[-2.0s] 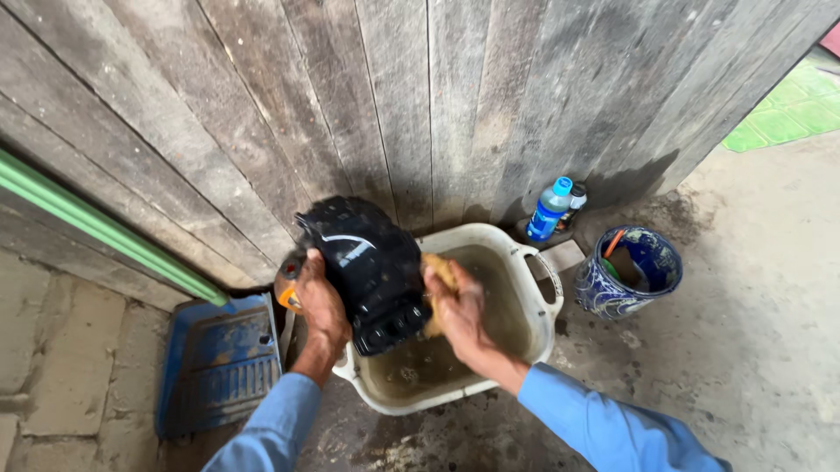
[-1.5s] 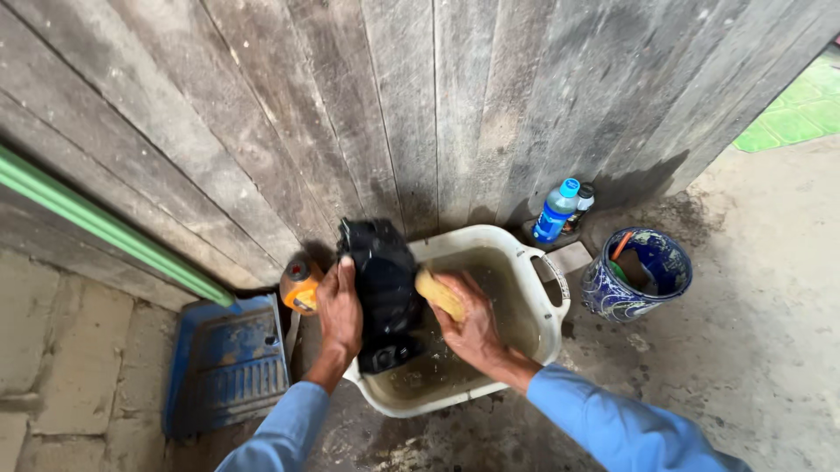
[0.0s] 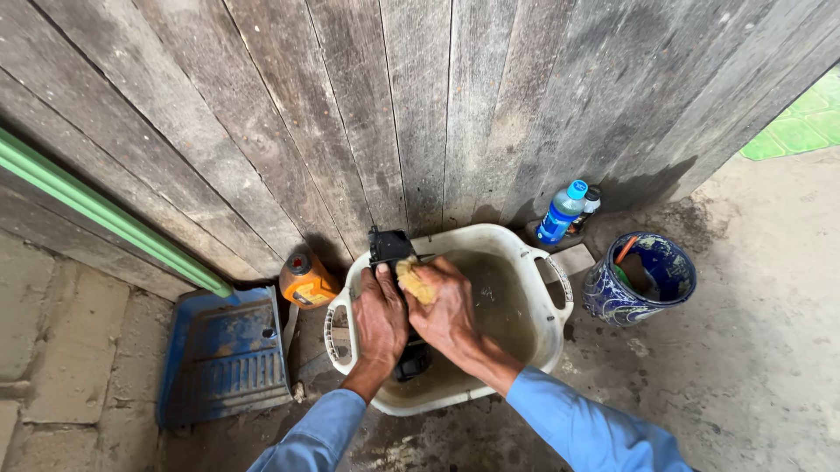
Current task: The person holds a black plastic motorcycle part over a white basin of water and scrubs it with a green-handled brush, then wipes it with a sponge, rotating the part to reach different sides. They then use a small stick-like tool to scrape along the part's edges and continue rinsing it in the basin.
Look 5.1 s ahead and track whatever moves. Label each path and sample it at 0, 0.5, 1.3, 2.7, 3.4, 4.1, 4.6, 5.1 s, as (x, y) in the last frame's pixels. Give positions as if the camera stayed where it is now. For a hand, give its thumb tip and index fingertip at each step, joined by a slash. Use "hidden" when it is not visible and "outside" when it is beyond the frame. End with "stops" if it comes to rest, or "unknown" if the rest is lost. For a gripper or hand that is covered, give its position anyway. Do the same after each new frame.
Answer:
black plastic motorcycle part: (404, 302) (409, 304) (405, 302) (404, 308) (412, 300) (395, 288) stops
yellow sponge: (415, 279) (435, 288) (488, 315) (469, 263) (467, 252) (482, 304) (480, 268) (426, 312)
left hand: (383, 265)/(384, 279) (395, 270)/(394, 280) (398, 276)/(391, 285) (398, 285)/(399, 282) (382, 282)/(396, 259) (377, 254)/(391, 278) (382, 260)/(391, 289) (380, 271)/(394, 298)
right hand: (408, 287)/(409, 271) (434, 299)/(429, 279) (485, 326)/(493, 313) (471, 282)/(460, 270) (461, 246)/(465, 218) (472, 306)/(477, 281) (468, 265)/(477, 248) (430, 328)/(430, 312)

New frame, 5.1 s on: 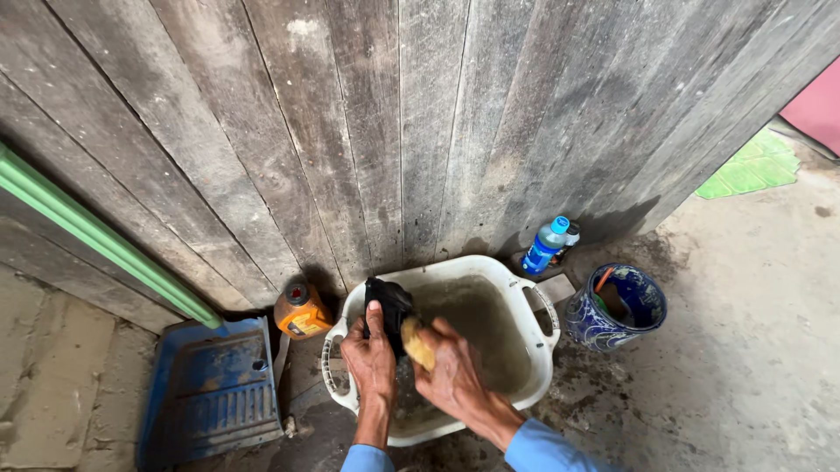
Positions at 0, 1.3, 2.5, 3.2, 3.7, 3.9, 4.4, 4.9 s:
black plastic motorcycle part: (391, 315) (407, 310) (396, 323) (383, 315) (400, 338) (406, 346) (406, 334) (415, 332)
yellow sponge: (419, 342) (413, 359) (472, 358) (464, 336) (406, 309) (412, 319) (444, 340) (434, 292)
left hand: (373, 302)/(385, 329) (374, 309)/(399, 312) (365, 335)/(367, 326) (337, 325)/(340, 318) (375, 316)/(386, 330) (380, 318)/(395, 331) (371, 322)/(381, 341) (398, 322)/(393, 348)
right hand: (423, 358)/(422, 342) (417, 374)/(398, 359) (467, 357)/(453, 346) (470, 348)/(468, 321) (394, 332)/(388, 292) (405, 336)/(396, 301) (440, 348)/(435, 325) (427, 297)/(430, 279)

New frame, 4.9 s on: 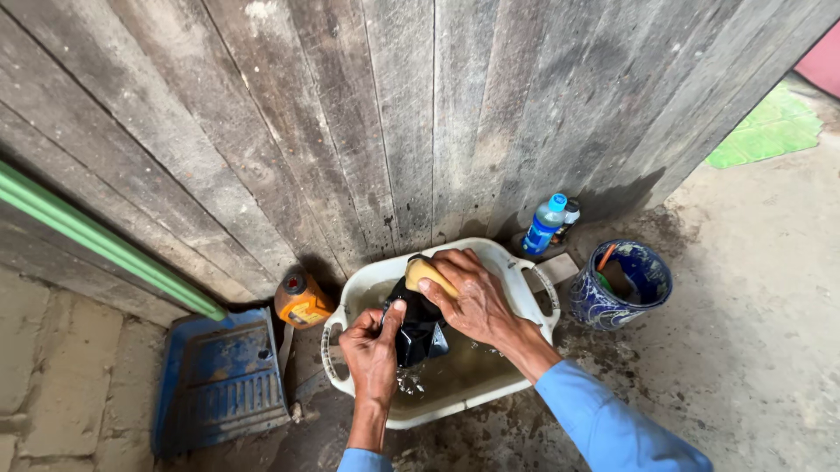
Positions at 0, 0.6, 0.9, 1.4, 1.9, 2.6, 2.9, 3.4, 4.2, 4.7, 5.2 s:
black plastic motorcycle part: (415, 317) (402, 315) (406, 311) (401, 306) (415, 304) (403, 305) (391, 308) (403, 316) (430, 318) (418, 317) (415, 314)
yellow sponge: (429, 277) (427, 313) (427, 313) (477, 279) (488, 256) (435, 294) (419, 298) (432, 315) (436, 272) (453, 272) (423, 305)
left hand: (397, 308)/(393, 334) (377, 300)/(380, 329) (381, 301)/(385, 322) (350, 311)/(359, 319) (382, 325)/(381, 315) (374, 309)/(374, 309) (367, 308)/(366, 304) (394, 312)/(396, 317) (451, 327)/(436, 337) (405, 313)/(412, 316) (403, 308)/(402, 321)
right hand: (423, 281)/(426, 264) (425, 328)/(425, 301) (431, 327)/(425, 299) (477, 285)/(476, 283) (479, 260)/(484, 235) (430, 308)/(429, 287) (423, 311)/(413, 287) (438, 326)/(429, 303) (440, 282)/(436, 254) (456, 283)/(458, 263) (417, 311)/(412, 296)

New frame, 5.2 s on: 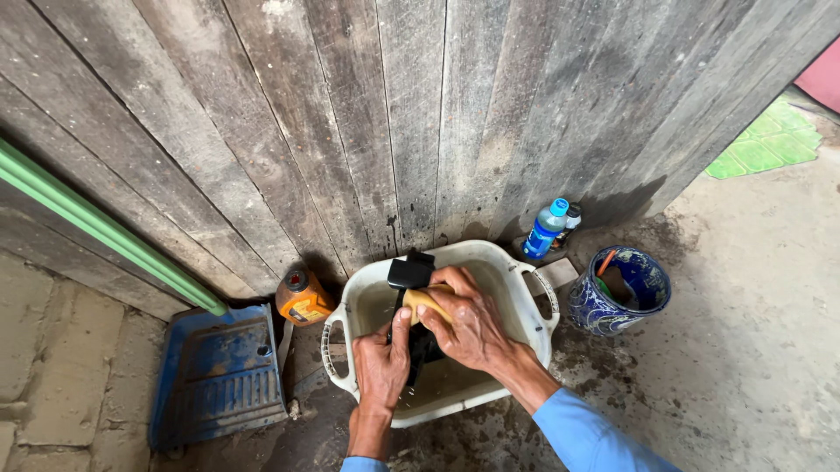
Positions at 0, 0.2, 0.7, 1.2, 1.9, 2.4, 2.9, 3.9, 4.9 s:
black plastic motorcycle part: (416, 315) (416, 312) (404, 299) (399, 309) (387, 302) (368, 295) (365, 300) (378, 302) (433, 342)
yellow sponge: (425, 305) (425, 301) (403, 333) (428, 284) (415, 325) (394, 325) (446, 337) (400, 348) (467, 269)
left hand: (404, 309)/(403, 322) (405, 308)/(404, 326) (359, 301)/(393, 327) (368, 296)/(374, 294) (332, 308)/(349, 299) (350, 297)/(359, 297) (334, 304)/(345, 301) (341, 304)/(359, 296) (407, 322)/(409, 332)
right hand: (419, 312)/(414, 297) (423, 307)/(421, 298) (402, 354)/(392, 322) (438, 302)/(435, 279) (424, 341)/(417, 319) (400, 340)/(396, 310) (443, 341)/(445, 342) (409, 372)/(387, 343) (474, 269)/(474, 263)

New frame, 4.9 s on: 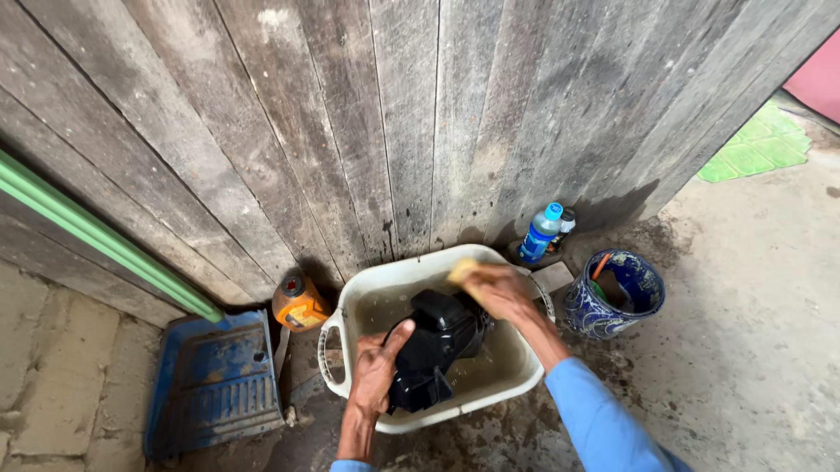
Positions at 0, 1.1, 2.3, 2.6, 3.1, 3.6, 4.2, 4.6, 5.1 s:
black plastic motorcycle part: (430, 346) (386, 326) (387, 324) (399, 324) (420, 343) (418, 331) (405, 314) (418, 325) (416, 322)
yellow sponge: (463, 273) (406, 347) (480, 308) (426, 269) (420, 318) (435, 279) (422, 337) (432, 306) (418, 343)
left hand: (404, 327)/(406, 337) (345, 306)/(364, 297) (347, 334)/(341, 297) (374, 336)/(356, 290) (404, 344)/(385, 292) (413, 342)/(394, 289) (396, 333)/(369, 282) (414, 336)/(391, 283) (399, 341)/(381, 286)
right hand: (470, 273)/(470, 267) (406, 368)/(397, 341) (481, 291)/(477, 304) (436, 270)/(444, 256) (430, 331)/(422, 327) (452, 292)/(441, 274) (428, 341)/(416, 341) (431, 311)/(413, 306) (444, 366)/(438, 368)

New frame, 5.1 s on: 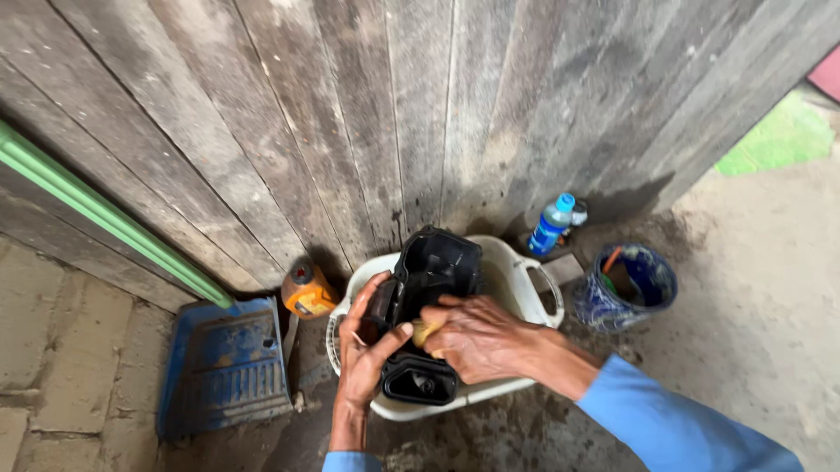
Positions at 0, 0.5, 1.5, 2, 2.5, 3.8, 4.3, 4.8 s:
black plastic motorcycle part: (425, 312) (403, 305) (425, 315) (435, 322) (435, 314) (424, 322) (402, 308) (397, 304)
yellow sponge: (427, 333) (415, 354) (423, 252) (414, 286) (405, 354) (453, 320) (446, 276) (415, 341)
left hand: (409, 330)/(391, 276) (395, 313)/(367, 275) (394, 317)/(383, 276) (393, 318)/(394, 277) (417, 328)/(399, 274) (420, 327)/(398, 277) (374, 309)/(350, 270) (366, 305)/(345, 269)
right hand: (453, 357)/(446, 358) (436, 376)/(412, 373) (433, 283)/(422, 251) (432, 301)/(409, 289) (425, 351)/(426, 349) (494, 332)/(462, 331) (461, 295)/(434, 294) (442, 350)/(415, 344)

